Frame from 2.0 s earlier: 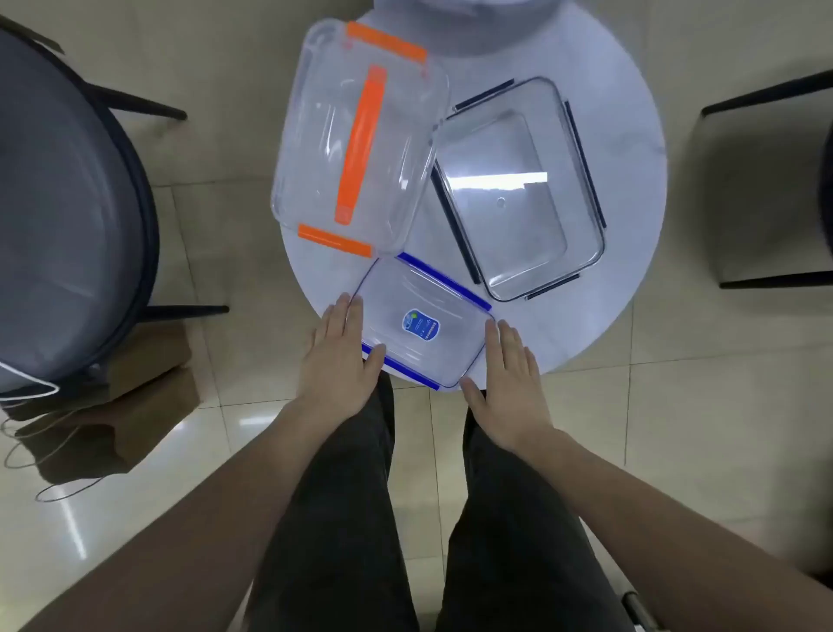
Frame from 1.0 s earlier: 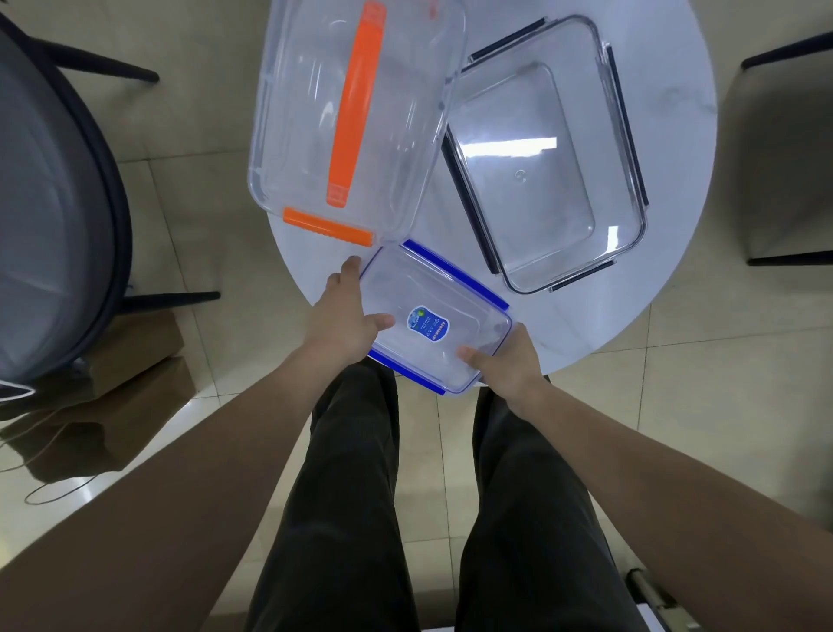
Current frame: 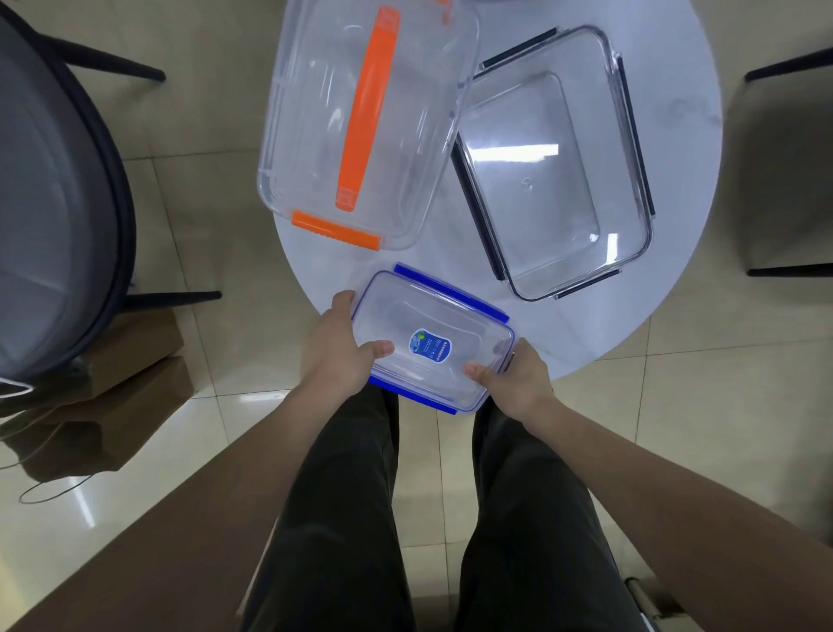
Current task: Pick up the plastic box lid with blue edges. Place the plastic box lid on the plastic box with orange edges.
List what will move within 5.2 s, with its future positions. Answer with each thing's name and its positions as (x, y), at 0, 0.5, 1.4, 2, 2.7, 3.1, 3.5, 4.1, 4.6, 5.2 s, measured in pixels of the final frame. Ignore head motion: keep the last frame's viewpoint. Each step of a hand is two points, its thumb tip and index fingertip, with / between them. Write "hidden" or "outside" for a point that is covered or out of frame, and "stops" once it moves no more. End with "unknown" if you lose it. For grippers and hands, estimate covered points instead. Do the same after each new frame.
clear plastic box lid with blue edges: (431, 341) (415, 357) (391, 267) (361, 84) (370, 76) (360, 61) (363, 66) (360, 106) (361, 110) (356, 118)
left hand: (391, 341)/(358, 299) (375, 358)/(338, 318) (301, 264)/(233, 192) (372, 205)/(298, 147) (281, 102)/(277, 66) (281, 84)/(278, 54) (285, 83)/(273, 50) (286, 131)/(273, 99) (288, 132)/(274, 106) (287, 150)/(271, 119)
right hand: (462, 364)/(483, 335) (456, 380)/(476, 340) (498, 312)/(503, 290) (449, 226)/(467, 197) (449, 125)/(449, 85) (447, 127)/(432, 63) (441, 136)/(445, 85) (431, 164)/(439, 133) (434, 166)/(436, 140) (432, 170)/(435, 142)

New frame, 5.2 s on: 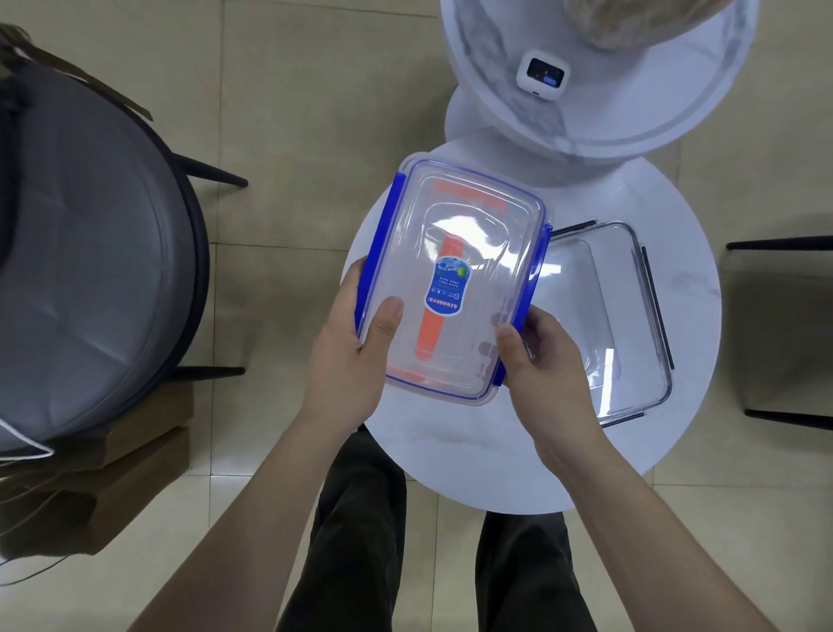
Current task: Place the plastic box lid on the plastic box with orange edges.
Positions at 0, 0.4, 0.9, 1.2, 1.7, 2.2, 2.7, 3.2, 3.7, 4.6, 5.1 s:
clear plastic box lid with blue edges: (452, 279) (449, 280) (447, 282) (446, 280) (444, 276) (458, 249) (521, 257) (677, 311) (725, 333) (725, 329) (759, 333)
clear plastic box with orange handle and clips: (440, 288) (440, 288) (440, 288) (429, 286) (430, 282) (440, 262) (496, 271) (628, 314) (673, 332) (668, 321) (662, 321)
left hand: (397, 299)/(381, 268) (372, 301)/(362, 279) (375, 350)/(354, 321) (399, 341)/(367, 307) (405, 351)/(368, 304) (407, 352)/(363, 290) (455, 394)/(405, 302) (612, 423)/(531, 326) (716, 448)/(593, 354) (765, 456)/(647, 386) (760, 439)/(612, 346)
right hand: (506, 324)/(507, 300) (512, 331)/(516, 311) (487, 368)/(483, 340) (462, 359)/(469, 323) (457, 364)/(472, 318) (484, 370)/(490, 303) (565, 420)/(545, 313) (700, 445)/(681, 355) (759, 428)/(742, 366) (824, 375)/(793, 334) outside

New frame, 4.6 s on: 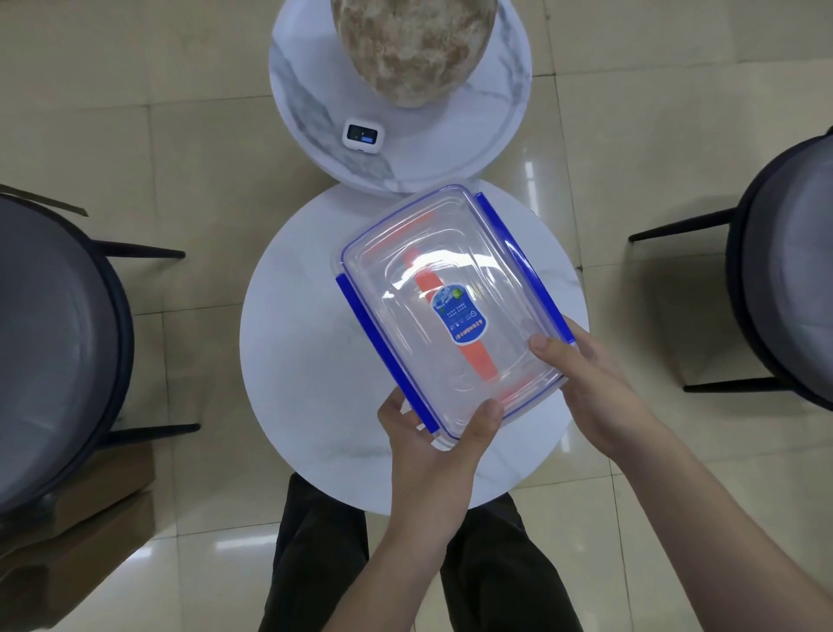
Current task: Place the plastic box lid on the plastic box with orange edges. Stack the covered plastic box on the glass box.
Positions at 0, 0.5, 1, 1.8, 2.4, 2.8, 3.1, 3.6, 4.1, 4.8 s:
clear plastic box lid with blue edges: (456, 313) (454, 312) (455, 313) (455, 309) (455, 309) (455, 309) (455, 309) (455, 309) (455, 309) (472, 297)
clear plastic box with orange handle and clips: (453, 314) (454, 315) (454, 315) (454, 315) (454, 315) (454, 315) (454, 315) (454, 315) (454, 315) (468, 305)
glass box with black clips: (458, 330) (458, 330) (458, 330) (458, 330) (458, 330) (458, 330) (458, 330) (458, 330) (456, 331) (475, 329)
left hand: (495, 408)/(426, 369) (451, 391)/(364, 340) (448, 353)/(409, 271) (438, 345)/(394, 274) (314, 382)/(296, 341) (312, 383)/(307, 355) (329, 374)/(326, 352) (359, 347)/(354, 336) (380, 316)/(367, 308) (404, 318)/(391, 318)
right hand: (531, 336)/(525, 308) (546, 334)/(577, 284) (476, 372)/(528, 295) (476, 374)/(532, 294) (344, 458)/(349, 404) (336, 478)/(330, 435) (361, 481)/(352, 449) (374, 422)/(380, 414) (404, 389)/(388, 395) (429, 389)/(420, 389)

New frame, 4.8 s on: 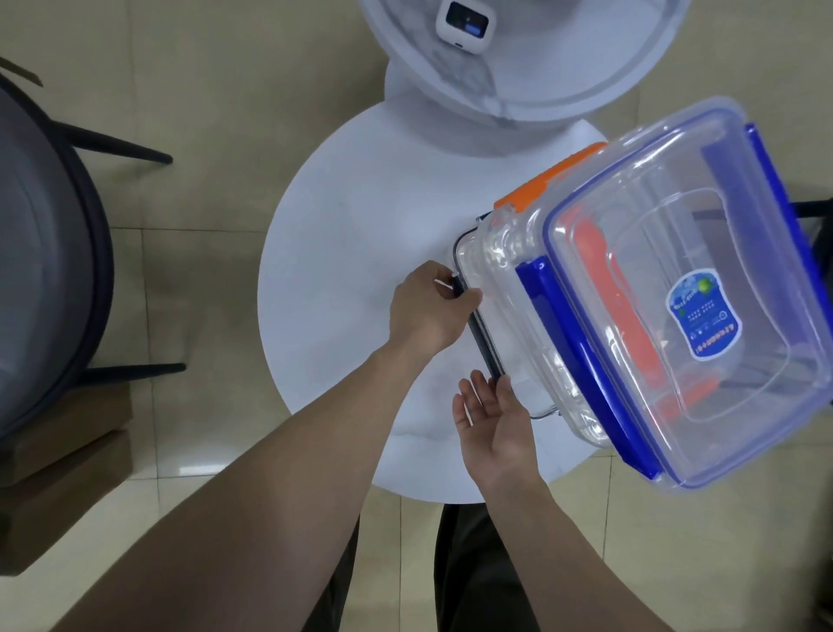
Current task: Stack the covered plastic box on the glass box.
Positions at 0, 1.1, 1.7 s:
clear plastic box lid with blue edges: (694, 300) outside outside
clear plastic box with orange handle and clips: (614, 295) (752, 194) (784, 151)
glass box with black clips: (549, 308) (629, 240) (649, 210)
left hand: (476, 286)/(456, 284) (567, 235)/(554, 242) (597, 201)/(577, 207)
right hand: (497, 376)/(480, 372) (608, 316)/(600, 315) (629, 284)/(608, 288)

